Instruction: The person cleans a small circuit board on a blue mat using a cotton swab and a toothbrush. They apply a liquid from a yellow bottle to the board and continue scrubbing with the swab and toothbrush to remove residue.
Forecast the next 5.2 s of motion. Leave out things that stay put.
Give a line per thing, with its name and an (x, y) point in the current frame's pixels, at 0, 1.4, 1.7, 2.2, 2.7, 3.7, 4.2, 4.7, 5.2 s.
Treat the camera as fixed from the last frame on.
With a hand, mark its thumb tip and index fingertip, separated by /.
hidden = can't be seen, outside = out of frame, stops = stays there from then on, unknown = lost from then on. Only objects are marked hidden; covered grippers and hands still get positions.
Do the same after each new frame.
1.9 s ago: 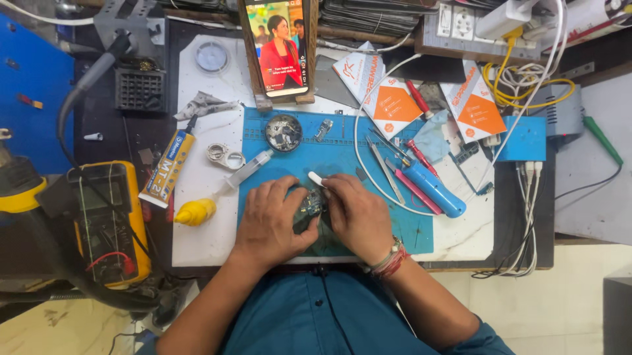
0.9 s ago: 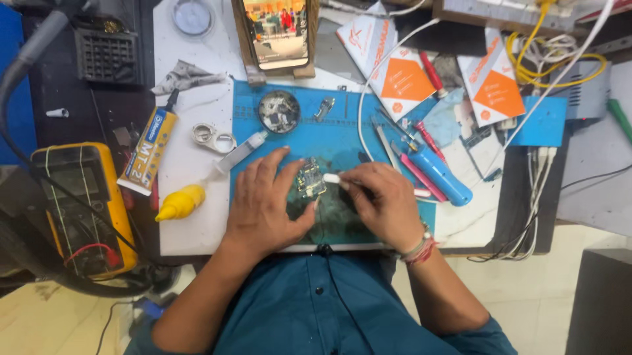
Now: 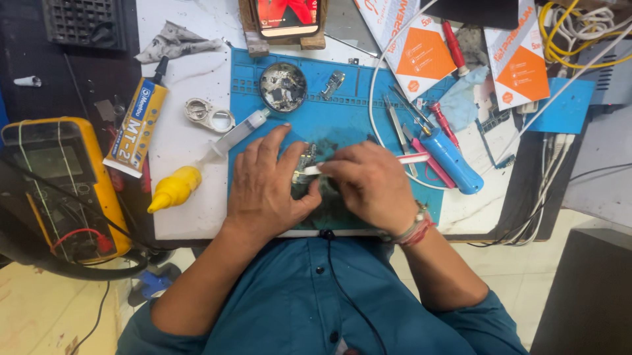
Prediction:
white and red toothbrush: (367, 164) (374, 162) (375, 163) (371, 166) (375, 165) (373, 166) (373, 167) (379, 167) (376, 173)
right hand: (342, 180)/(325, 170) (341, 170)/(328, 163) (343, 171)/(332, 161) (341, 173)/(325, 166) (352, 179)/(330, 171) (348, 180)/(329, 173) (343, 178)/(331, 173) (346, 166)/(340, 160) (340, 182)/(331, 176)

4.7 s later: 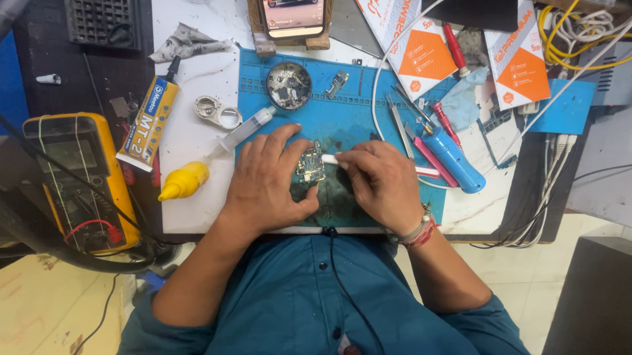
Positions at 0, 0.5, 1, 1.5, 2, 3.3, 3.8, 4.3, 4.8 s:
right hand: (348, 165)/(341, 159) (342, 181)/(333, 175) (348, 173)/(330, 166) (348, 182)/(332, 178) (347, 176)/(328, 167) (349, 180)/(331, 175) (345, 177)/(329, 171) (344, 179)/(333, 173) (350, 175)/(337, 170)

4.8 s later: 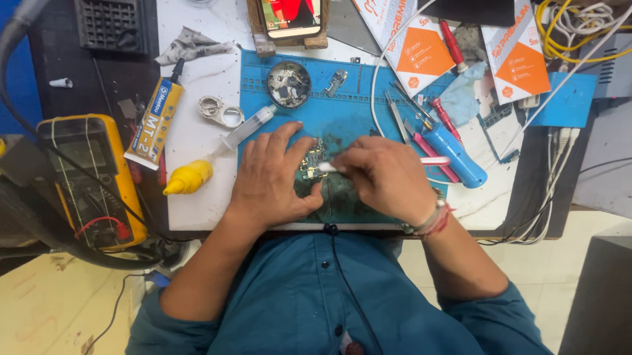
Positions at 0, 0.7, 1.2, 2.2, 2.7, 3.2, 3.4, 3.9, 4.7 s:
white and red toothbrush: (384, 164) (383, 165) (429, 149) (457, 95) stops
pink-handled blade tool: (436, 159) (436, 159) (428, 164) (410, 176) (367, 210) (391, 189) (375, 194) (366, 207) (367, 211)
left hand: (316, 189)/(310, 142) (317, 187)/(310, 141) (317, 188)/(312, 143) (328, 192)/(319, 145) (319, 206)/(323, 198) (266, 163)/(277, 168) (299, 186)/(294, 166) (312, 202)/(304, 192) (314, 218)/(298, 212)
right hand: (351, 172)/(339, 167) (352, 164)/(339, 156) (400, 134)/(394, 126) (404, 174)/(395, 160) (350, 206)/(346, 192) (375, 176)/(377, 165) (358, 191)/(359, 175) (346, 205)/(346, 192) (351, 210)/(352, 203)

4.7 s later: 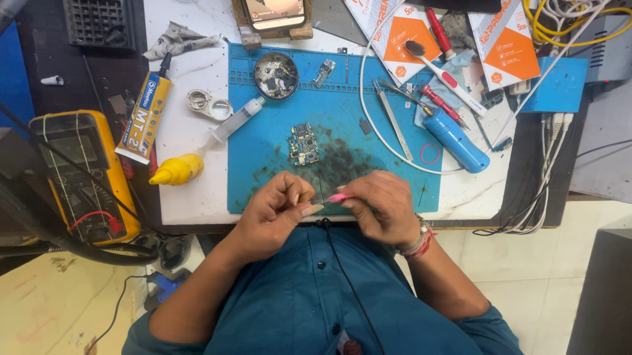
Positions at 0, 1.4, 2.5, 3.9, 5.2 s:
pink-handled blade tool: (360, 201) (384, 178) (368, 186) (358, 192) (376, 162)
left hand: (307, 210)/(290, 204) (325, 136)/(315, 108) (307, 191)/(301, 167) (314, 197)/(296, 187) (304, 172)/(281, 138)
right hand: (345, 201)/(345, 194) (364, 170)/(368, 160) (348, 182)/(350, 175) (341, 189)/(340, 179) (375, 169)/(372, 146)

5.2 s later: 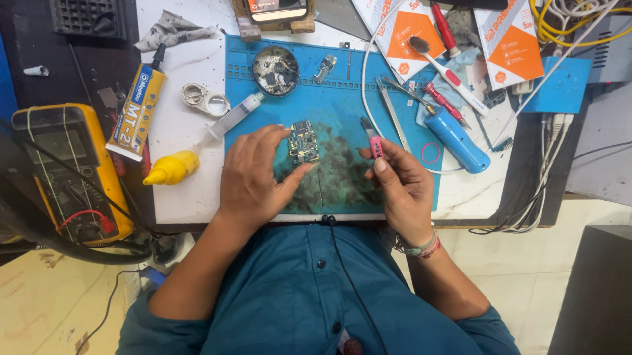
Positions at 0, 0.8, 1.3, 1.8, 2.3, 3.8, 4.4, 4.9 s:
small circuit board: (303, 142) (312, 139) stops
pink-handled blade tool: (380, 158) (377, 170) (369, 154) stops
left hand: (307, 166)/(285, 131) (292, 149)/(290, 128) (314, 165)/(312, 126) stops
right hand: (379, 164)/(377, 141) (356, 152)/(357, 140) (338, 151)/(336, 139) (334, 152)/(334, 141) stops

